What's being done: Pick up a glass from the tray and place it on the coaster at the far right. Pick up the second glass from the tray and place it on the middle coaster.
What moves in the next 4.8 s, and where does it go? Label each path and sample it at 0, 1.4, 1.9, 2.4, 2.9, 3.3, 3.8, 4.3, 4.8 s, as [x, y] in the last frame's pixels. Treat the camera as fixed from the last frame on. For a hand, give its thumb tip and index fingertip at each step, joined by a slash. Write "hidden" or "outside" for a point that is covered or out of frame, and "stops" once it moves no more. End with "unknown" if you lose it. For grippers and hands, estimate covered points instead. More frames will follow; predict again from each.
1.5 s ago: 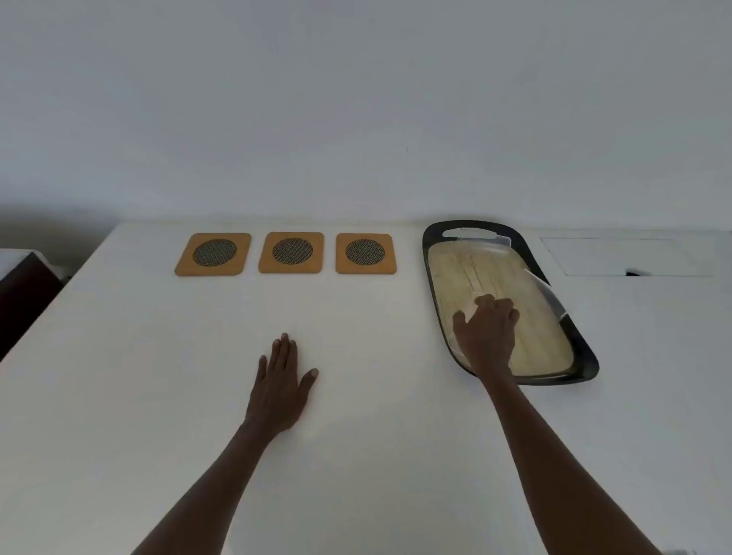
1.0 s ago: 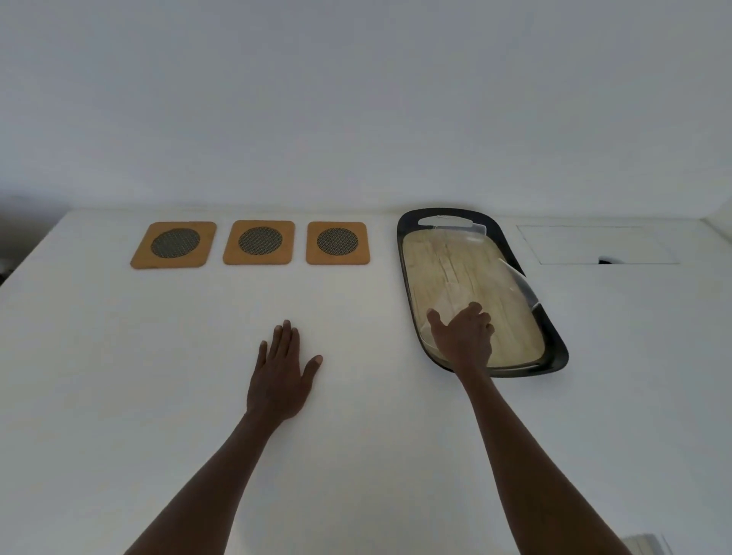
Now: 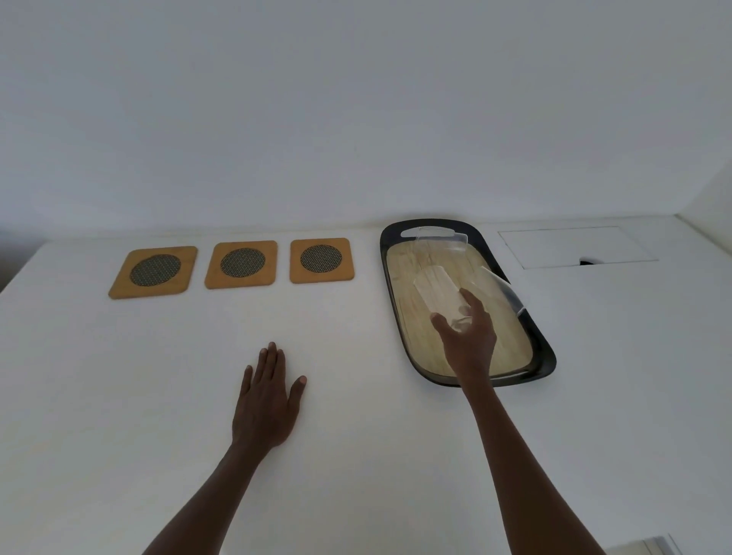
clear drinking glass: [443, 298] [433, 277] [388, 232] [326, 228] [318, 235] stops
left hand: [298, 378]/[273, 349] [298, 358]/[269, 329] [288, 336]/[258, 313] [290, 335]/[259, 313] [292, 336]/[258, 312] [292, 335]/[259, 312] [293, 335]/[259, 312] [294, 336]/[260, 314] [356, 345]/[324, 316]
right hand: [433, 316]/[460, 293] [423, 282]/[459, 267] [369, 243]/[402, 218] [316, 228]/[340, 204] [306, 234]/[330, 213] [305, 235]/[329, 215] [320, 215]/[350, 207] [402, 251]/[404, 252] [474, 285]/[490, 271]

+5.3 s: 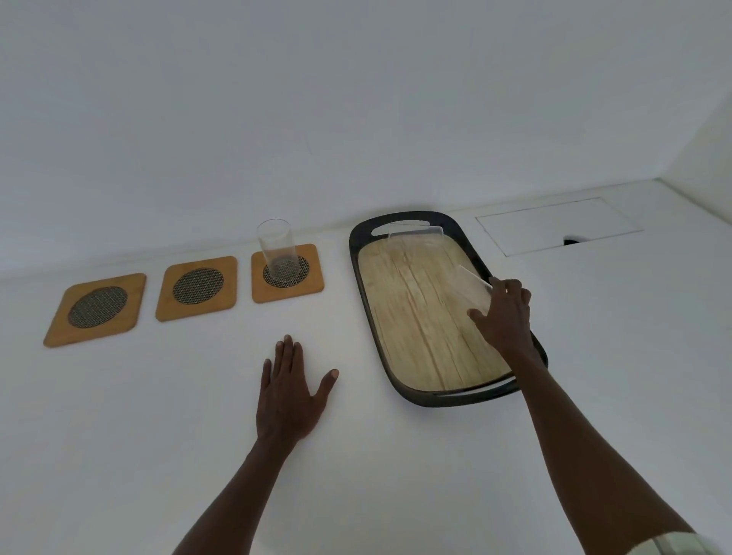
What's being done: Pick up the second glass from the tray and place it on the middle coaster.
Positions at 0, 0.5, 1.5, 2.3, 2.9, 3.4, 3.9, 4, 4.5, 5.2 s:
clear drinking glass: [474, 289] [464, 293] [405, 283] [386, 286] [365, 280] [282, 288] [203, 273] [194, 262] [184, 259] [182, 264]
left hand: [331, 370]/[293, 342] [332, 372]/[294, 342] [332, 372]/[294, 342] [333, 371]/[294, 341] [312, 373]/[275, 346] [206, 388]/[168, 366] [175, 384]/[140, 363] [176, 384]/[141, 363] stops
right hand: [470, 315]/[494, 285] [456, 313]/[481, 287] [414, 285]/[424, 274] [398, 285]/[408, 275] [378, 282]/[394, 261] [287, 291]/[314, 257] [179, 276]/[217, 232] [169, 272]/[210, 228] [162, 264]/[192, 230] [158, 269]/[191, 237]

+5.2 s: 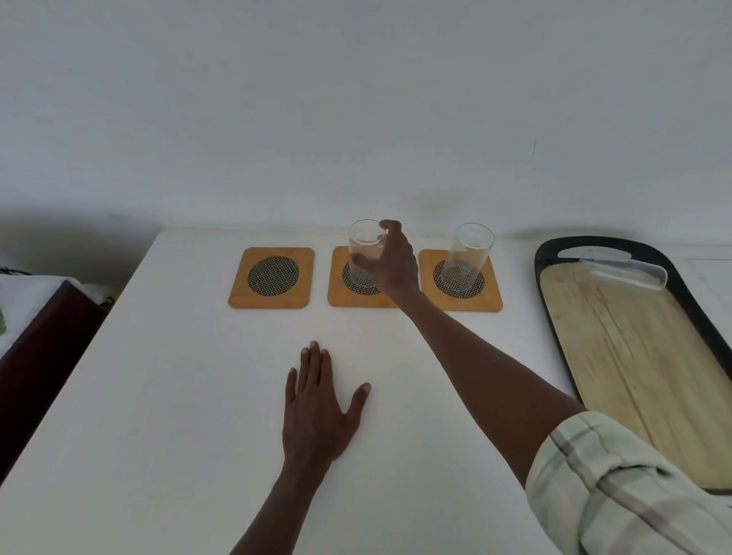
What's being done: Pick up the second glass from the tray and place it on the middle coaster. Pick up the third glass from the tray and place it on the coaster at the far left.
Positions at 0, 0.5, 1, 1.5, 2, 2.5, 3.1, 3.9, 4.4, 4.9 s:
clear drinking glass: [623, 275] [623, 275] [623, 275] [623, 275] [623, 275] [623, 275] [618, 268] [601, 287] [602, 291] [620, 280]
left hand: [364, 382]/[321, 347] [363, 383]/[320, 348] [358, 383]/[320, 348] [410, 397]/[370, 353] [503, 390]/[456, 342] [529, 385]/[484, 340] stops
right hand: [350, 256]/[382, 227] [356, 249]/[402, 224] [402, 282]/[425, 258] [485, 301]/[502, 281] [599, 316]/[611, 300] [641, 311]/[648, 299] [637, 295]/[658, 261] [607, 311]/[623, 275] [614, 319]/[631, 281] [635, 297]/[656, 279]

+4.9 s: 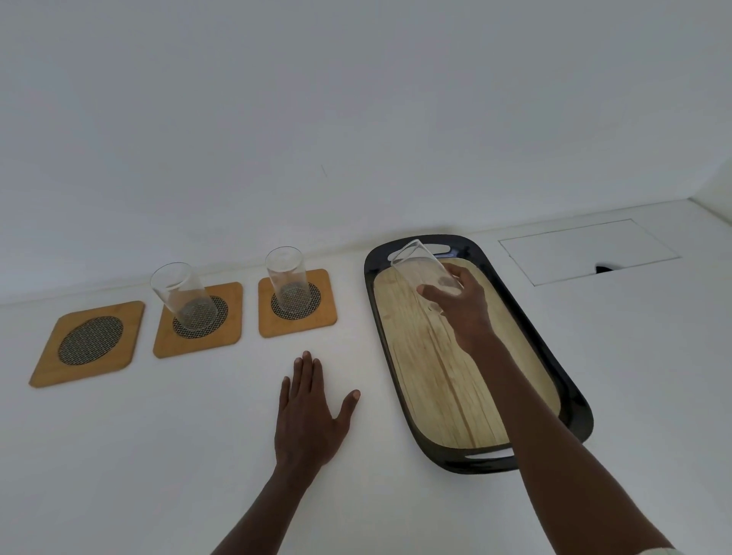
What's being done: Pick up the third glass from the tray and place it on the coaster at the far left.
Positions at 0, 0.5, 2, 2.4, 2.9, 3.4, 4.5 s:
clear drinking glass: [423, 272] [415, 284] [299, 322] [207, 330] [113, 339] [72, 318] [69, 320]
left hand: [353, 392]/[313, 356] [355, 392]/[314, 356] [205, 445]/[165, 406] [100, 468]/[66, 432] [63, 461]/[26, 432] [66, 457]/[29, 428] [68, 455]/[34, 428]
right hand: [420, 287]/[440, 267] [418, 294]/[438, 278] [290, 337]/[329, 297] [176, 349]/[230, 305] [60, 354]/[129, 312] [21, 338]/[77, 288] [19, 341]/[65, 291]

